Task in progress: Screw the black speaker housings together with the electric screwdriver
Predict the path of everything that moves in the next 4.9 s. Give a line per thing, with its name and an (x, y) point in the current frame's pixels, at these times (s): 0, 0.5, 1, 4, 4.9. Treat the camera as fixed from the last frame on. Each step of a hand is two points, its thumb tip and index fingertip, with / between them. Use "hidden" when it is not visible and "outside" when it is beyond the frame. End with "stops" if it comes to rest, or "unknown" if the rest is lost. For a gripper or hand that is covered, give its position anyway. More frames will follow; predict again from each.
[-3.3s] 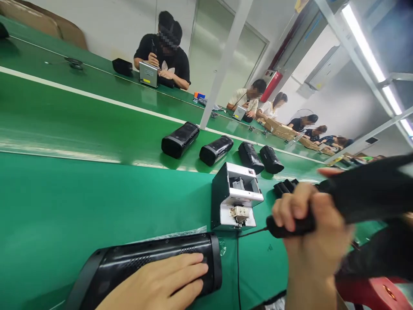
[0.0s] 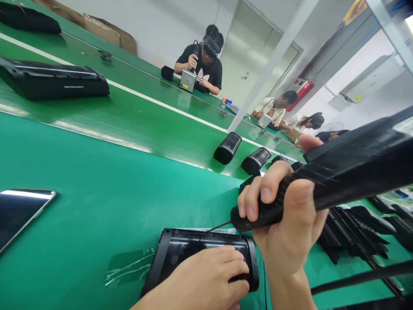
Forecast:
black electric screwdriver: (329, 177) (353, 189) (375, 200) hidden outside
black speaker housing: (200, 263) hidden hidden hidden (193, 238)

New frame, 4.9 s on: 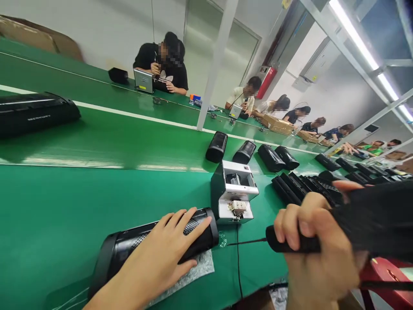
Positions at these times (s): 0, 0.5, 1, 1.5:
black electric screwdriver: (348, 226) (336, 229) (392, 248) outside
black speaker housing: (155, 250) (151, 257) (153, 250) (155, 243)
right hand: (301, 202)/(327, 187) (290, 208)/(312, 188) unknown

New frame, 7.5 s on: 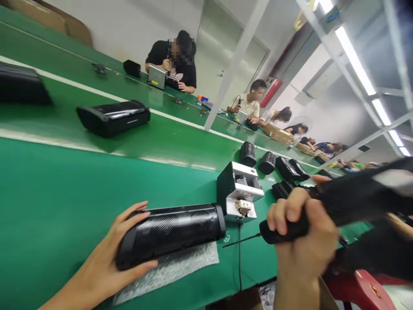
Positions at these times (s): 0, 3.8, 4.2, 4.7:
black electric screwdriver: (342, 198) hidden hidden (273, 254)
black speaker housing: (172, 233) (154, 130) stops
black speaker housing: (21, 84) (35, 101) (95, 161) (136, 194)
left hand: (155, 249)/(149, 216) (30, 116)/(25, 96) (22, 195)/(64, 136) unknown

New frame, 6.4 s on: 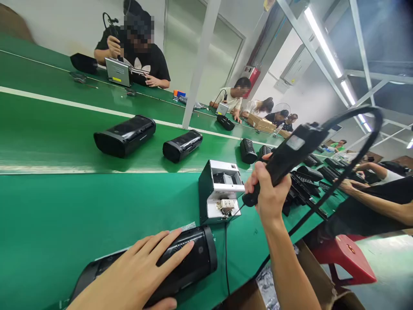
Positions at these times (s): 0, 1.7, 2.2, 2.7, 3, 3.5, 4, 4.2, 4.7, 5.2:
black electric screwdriver: (284, 161) (269, 187) (335, 156) (311, 171) (282, 157) (242, 174) (252, 181) (230, 171) (289, 160) (258, 179)
black speaker housing: (147, 271) (148, 274) (147, 273) (151, 274) (151, 276) (153, 274) (153, 274) (147, 273) (148, 280) (149, 285)
left hand: (158, 284)/(190, 245) (152, 291)/(193, 247) (156, 284)/(191, 243) (164, 285)/(187, 268) (176, 292)/(188, 268) (183, 294)/(187, 270) (185, 287)/(187, 268) (171, 285)/(188, 269) unknown
right hand: (254, 165)/(261, 165) (217, 191)/(232, 190) (287, 155)/(301, 153) (264, 172)/(279, 163) (225, 166)/(246, 157) (196, 189)/(212, 173) (188, 201)/(205, 191) (178, 197)/(200, 194) (255, 163)/(265, 157) (246, 147)/(275, 133)

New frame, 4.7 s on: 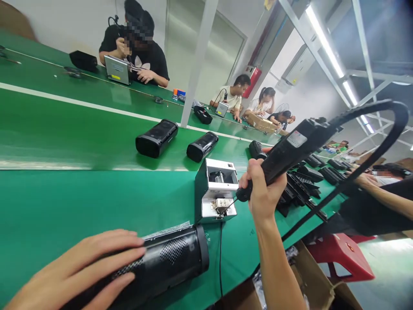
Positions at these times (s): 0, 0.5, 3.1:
black electric screwdriver: (284, 157) (238, 172) (320, 169)
right hand: (249, 160)/(259, 154) (223, 136)/(258, 121) (255, 158)/(276, 149)

